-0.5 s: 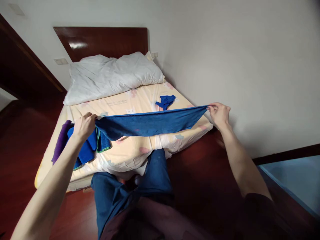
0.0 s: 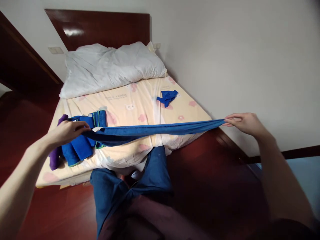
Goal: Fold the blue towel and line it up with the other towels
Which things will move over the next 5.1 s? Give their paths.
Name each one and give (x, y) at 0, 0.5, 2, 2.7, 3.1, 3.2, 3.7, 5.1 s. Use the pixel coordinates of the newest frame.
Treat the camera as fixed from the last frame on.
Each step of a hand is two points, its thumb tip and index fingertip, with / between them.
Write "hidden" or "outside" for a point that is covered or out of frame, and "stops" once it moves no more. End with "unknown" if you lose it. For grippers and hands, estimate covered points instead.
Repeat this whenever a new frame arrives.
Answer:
right hand: (225, 121)/(224, 121) (203, 106)/(202, 106) (193, 135)/(189, 135) (144, 126)/(144, 121) (167, 118)/(168, 114) (172, 116)/(175, 113) (170, 116)/(173, 112) (181, 127)/(183, 122)

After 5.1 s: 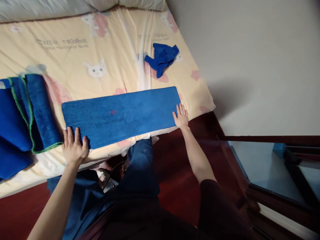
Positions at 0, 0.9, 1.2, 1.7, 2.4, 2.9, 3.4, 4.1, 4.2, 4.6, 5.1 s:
left hand: (86, 139)/(78, 127) (128, 141)/(127, 139) (128, 139)/(130, 136) (132, 141)/(131, 141) (84, 141)/(73, 130) (81, 137)/(77, 127) (66, 103)/(69, 100) (82, 105)/(78, 97) (88, 109)/(83, 101) (82, 107)/(70, 98) (84, 153)/(71, 143)
right hand: (174, 112)/(177, 104) (161, 126)/(164, 128) (159, 126)/(161, 128) (159, 127)/(161, 130) (169, 113)/(173, 107) (175, 106)/(177, 102) (171, 89)/(169, 88) (149, 86)/(148, 79) (137, 96)/(135, 88) (166, 89)/(171, 84) (175, 112)/(180, 106)

